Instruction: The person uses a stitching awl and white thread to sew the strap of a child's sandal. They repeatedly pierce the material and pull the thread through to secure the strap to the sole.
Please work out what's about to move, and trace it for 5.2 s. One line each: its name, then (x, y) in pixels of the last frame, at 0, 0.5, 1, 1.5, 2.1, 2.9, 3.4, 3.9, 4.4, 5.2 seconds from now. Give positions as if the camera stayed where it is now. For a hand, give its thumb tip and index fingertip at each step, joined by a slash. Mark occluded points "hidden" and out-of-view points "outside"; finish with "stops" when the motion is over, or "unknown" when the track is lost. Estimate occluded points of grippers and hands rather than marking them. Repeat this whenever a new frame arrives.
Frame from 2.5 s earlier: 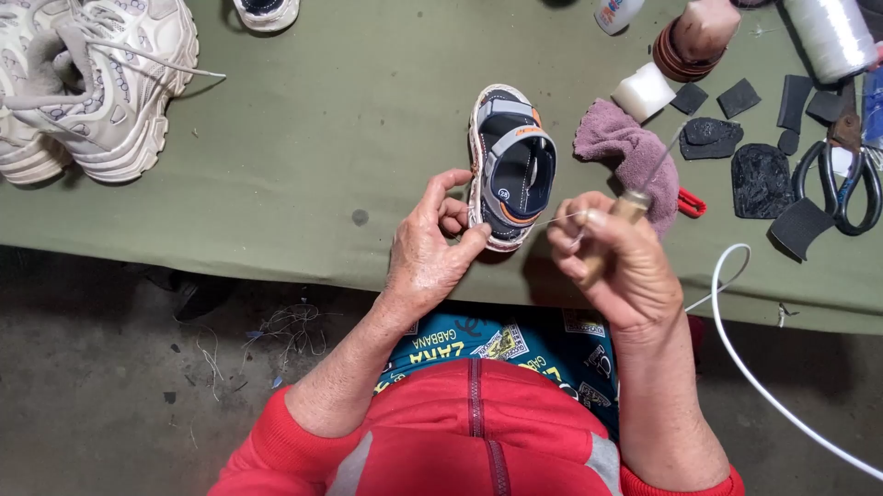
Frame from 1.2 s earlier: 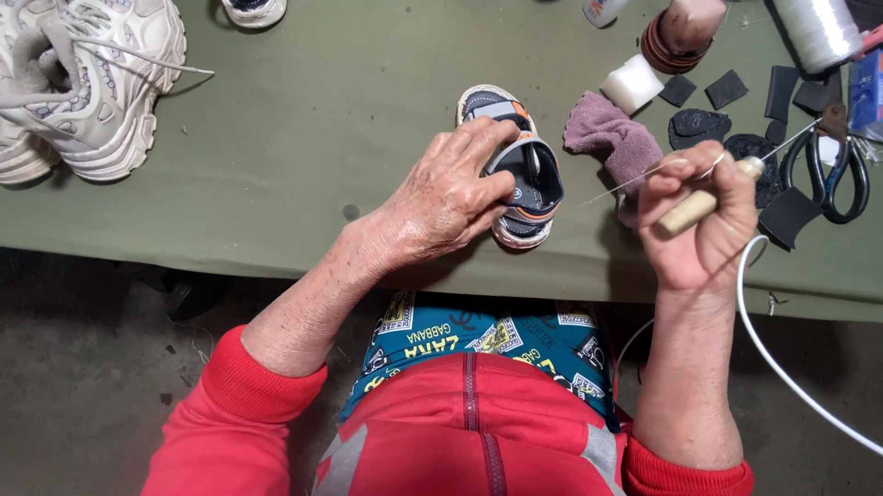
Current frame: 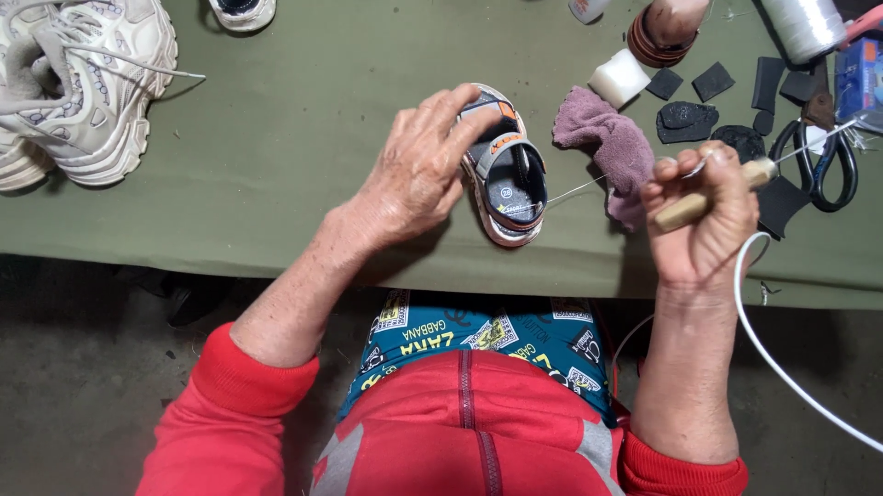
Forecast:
wooden-handled stitching awl: (752, 175) (685, 191) (656, 194) (681, 194) (687, 169) (678, 236) (596, 273) (572, 273) (567, 268) (563, 270)
length of white thread: (577, 189) (569, 206) (575, 208) (571, 215) (577, 177) (601, 201) stops
left hand: (440, 175)/(494, 114) (455, 195)/(487, 138) (502, 215)/(508, 128) (530, 206)/(514, 112) (476, 211)/(508, 137) (520, 231)/(529, 168) (522, 185)/(500, 171) (522, 182)/(503, 168) (520, 178)/(501, 164) (541, 168)/(543, 172)
right hand: (706, 155)/(708, 161) (629, 184)/(631, 181) (606, 196)/(607, 192) (627, 192)/(629, 188) (641, 164)/(670, 128) (657, 237)/(648, 223) (593, 284)/(586, 266) (574, 286)/(564, 269) (570, 280)/(557, 263) (563, 276)/(552, 269)

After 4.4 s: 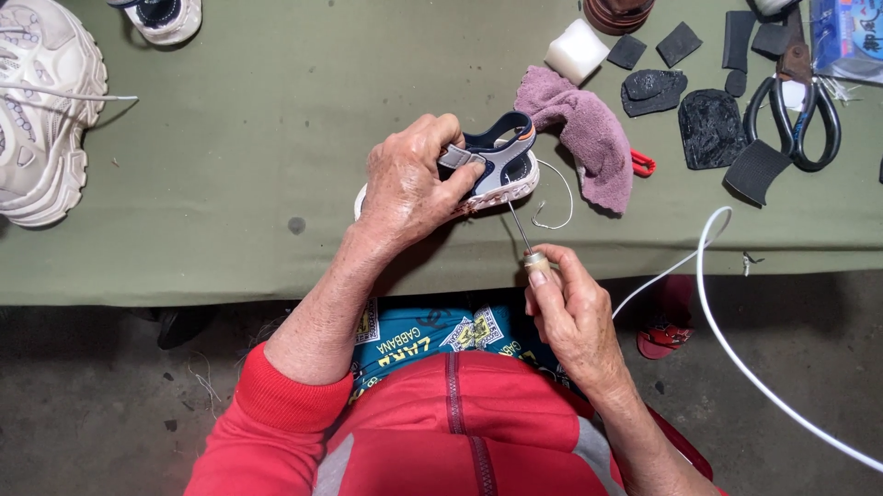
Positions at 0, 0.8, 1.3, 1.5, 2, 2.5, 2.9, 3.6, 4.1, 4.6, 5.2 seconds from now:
child's gray and navy sandal: (459, 171) (454, 177) (451, 181) (454, 178) (463, 183) (446, 184) (446, 191) (446, 171) (447, 166) (448, 167) (452, 180)
left hand: (476, 172)/(452, 161) (494, 160)/(496, 165) (495, 175)/(493, 181) (486, 220)/(490, 175) (462, 172)/(473, 181) (469, 189)/(478, 180) (472, 199)/(492, 193) (450, 206)/(481, 175) (445, 201)/(478, 176) (446, 204)/(478, 182) (444, 219)/(486, 198)
right hand: (539, 274)/(525, 257) (532, 271)/(521, 263) (542, 267)/(531, 252) (545, 264)/(535, 249) (550, 276)/(537, 258) (553, 269)/(543, 261) (552, 274)/(540, 258) (551, 282)/(535, 266) (540, 264)/(525, 252) (534, 258)/(519, 248) (535, 272)/(530, 249)

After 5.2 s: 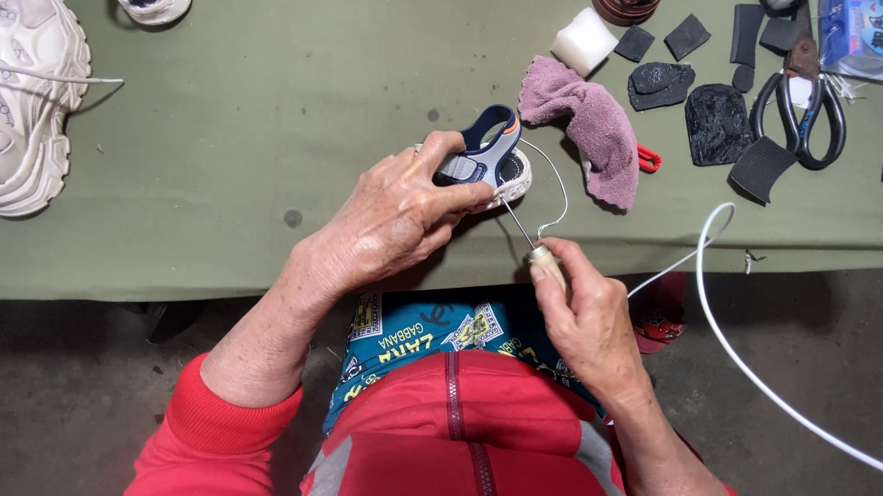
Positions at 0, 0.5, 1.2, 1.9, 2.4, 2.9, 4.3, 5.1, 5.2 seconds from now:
child's gray and navy sandal: (457, 174) (446, 183) (443, 183) (441, 183) (446, 170) (452, 177) stops
wooden-handled stitching awl: (541, 258) (524, 260) (516, 255) (518, 251) (517, 246) (532, 248) (515, 253) (518, 246) (518, 245)
left hand: (448, 214)/(492, 193) (441, 217)/(487, 193) (441, 218)/(484, 194) (439, 216)/(480, 194) (446, 204)/(472, 187) (443, 214)/(488, 184) (442, 215)/(491, 189) (436, 216)/(482, 185) (434, 214)/(472, 181)
right hand: (540, 269)/(534, 246) (530, 265)/(508, 256) (517, 265)/(510, 244) (515, 262)/(510, 241) (513, 259)/(512, 238) (526, 261)/(538, 244) (524, 252)/(498, 257) (515, 255)/(514, 241) (516, 254)/(514, 240)

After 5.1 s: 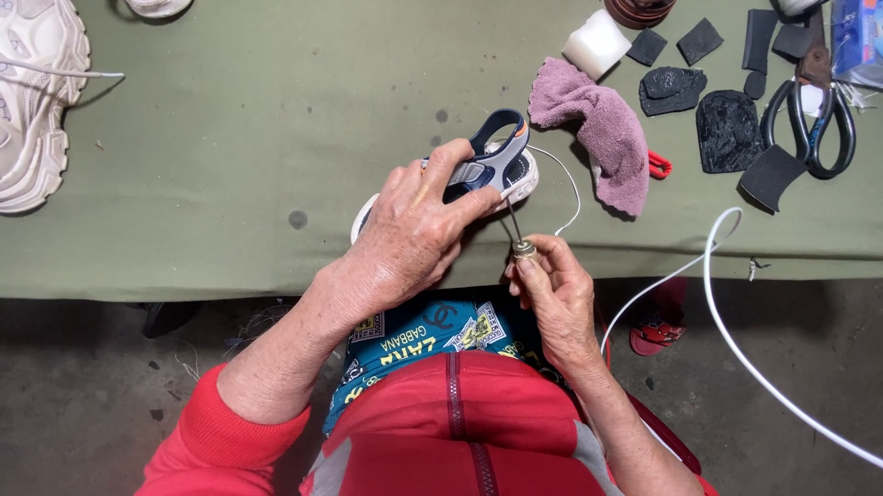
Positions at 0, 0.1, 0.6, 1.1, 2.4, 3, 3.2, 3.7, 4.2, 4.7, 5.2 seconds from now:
child's gray and navy sandal: (454, 183) (454, 183) (452, 188) (450, 199) stops
wooden-handled stitching awl: (524, 251) (524, 250) (529, 252) (535, 262) (541, 257) (533, 265) (537, 266) (537, 267) (533, 269) (541, 265) (547, 265)
left hand: (443, 220)/(491, 190) (440, 218)/(481, 186) (455, 208)/(477, 189) (470, 213)/(484, 196) (476, 214)/(482, 199) (475, 215)/(486, 198) (473, 217)/(488, 194) (476, 217)/(487, 199) (481, 216)/(491, 200) (477, 205)/(489, 183) (473, 209)/(487, 177)
right hand: (521, 261)/(520, 245) (523, 259)/(520, 244) (528, 259)/(523, 248) (544, 257)/(519, 260) (531, 264)/(543, 251) (530, 272)/(529, 261) (534, 274)/(533, 261) (534, 278)/(535, 264) (534, 283)/(530, 267) (539, 284)/(536, 253) (546, 278)/(544, 244)

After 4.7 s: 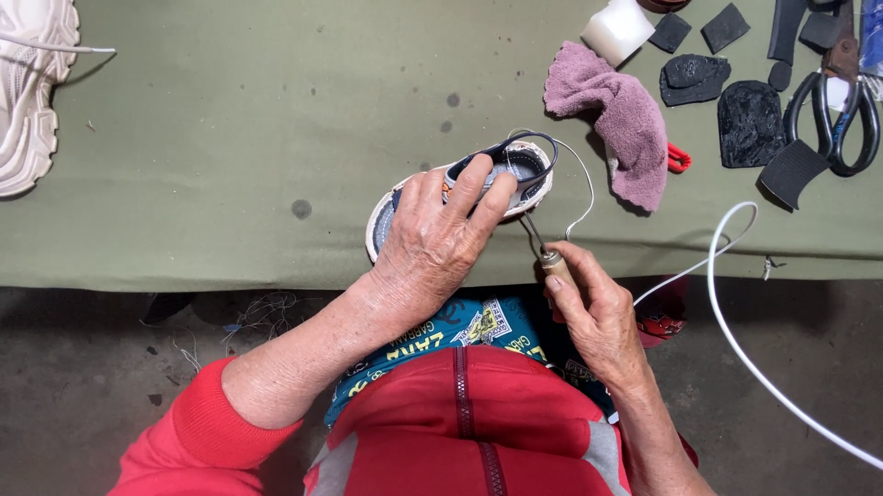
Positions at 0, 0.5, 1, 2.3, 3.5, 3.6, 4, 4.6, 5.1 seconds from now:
child's gray and navy sandal: (461, 196) (462, 196) (464, 196) (468, 203) (459, 192) (458, 191) (456, 193) (439, 111) (444, 39)
wooden-handled stitching awl: (552, 260) (559, 260) (562, 263) (544, 265) (534, 262) (530, 262) (540, 253) (541, 196) (532, 118)
length of white thread: (588, 178) (588, 178) (588, 178) (588, 178) (588, 178) (588, 178) (588, 178) (542, 125) (506, 83)
left hand: (490, 198)/(505, 175) (484, 202)/(502, 169) (491, 234)/(496, 199) (509, 201)/(505, 219) (476, 247)/(496, 193) (478, 220)/(493, 192) (490, 199)/(492, 194) (431, 137)/(466, 102) (455, 63)/(482, 21)
right hand: (549, 280)/(547, 248) (557, 274)/(556, 238) (558, 275)/(558, 244) (542, 281)/(541, 265) (537, 271)/(523, 266) (531, 275)/(521, 268) (533, 261)/(541, 251) (536, 212)/(552, 193) (526, 121)/(537, 112)

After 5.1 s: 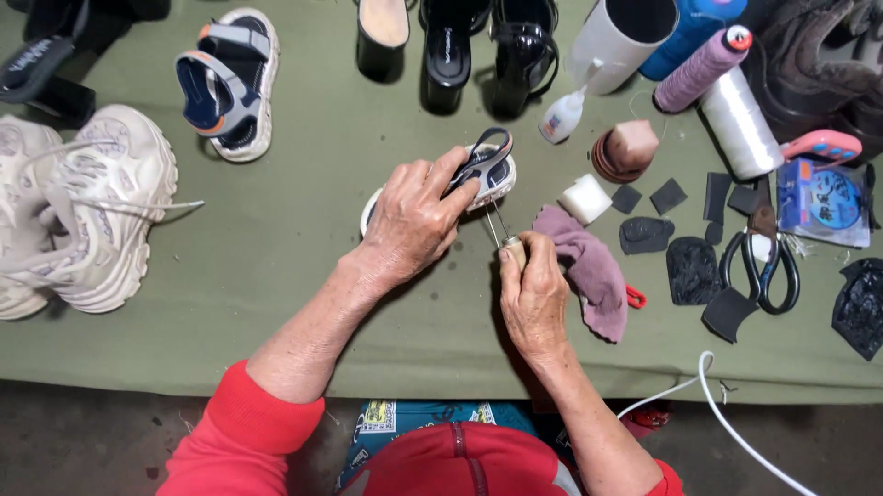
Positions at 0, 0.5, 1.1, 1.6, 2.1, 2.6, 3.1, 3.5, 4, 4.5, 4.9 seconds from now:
child's gray and navy sandal: (444, 189) (437, 165) (444, 168) (440, 176) (442, 178) (443, 178) (441, 175) (458, 181) (448, 198) (435, 205) (430, 216)
wooden-handled stitching awl: (512, 247) (501, 230) (506, 218) (510, 224) (511, 224) (509, 225) (508, 227) (509, 245) (493, 269) (485, 277) (474, 287)
length of white thread: (491, 227) (489, 233) (487, 239) (487, 239) (487, 239) (487, 239) (487, 239) (487, 239) (529, 181) (528, 163) (526, 147)
left hand: (452, 203)/(475, 182) (432, 205)/(456, 171) (443, 201)/(469, 164) (463, 177)/(476, 172) (467, 181)/(475, 174) (465, 181)/(475, 177) (469, 187)/(477, 175) (467, 211)/(484, 196) (455, 238)/(469, 218) (433, 241)/(453, 224) (434, 252)/(449, 238)
right hand: (507, 250)/(517, 240) (492, 227)/(507, 222) (499, 218)/(508, 213) (503, 225)/(516, 218) (506, 225)/(512, 221) (505, 224)/(514, 222) (499, 228)/(512, 222) (515, 222)/(527, 185) (527, 181)/(522, 180) (471, 212)/(487, 139) (535, 149)/(533, 154)

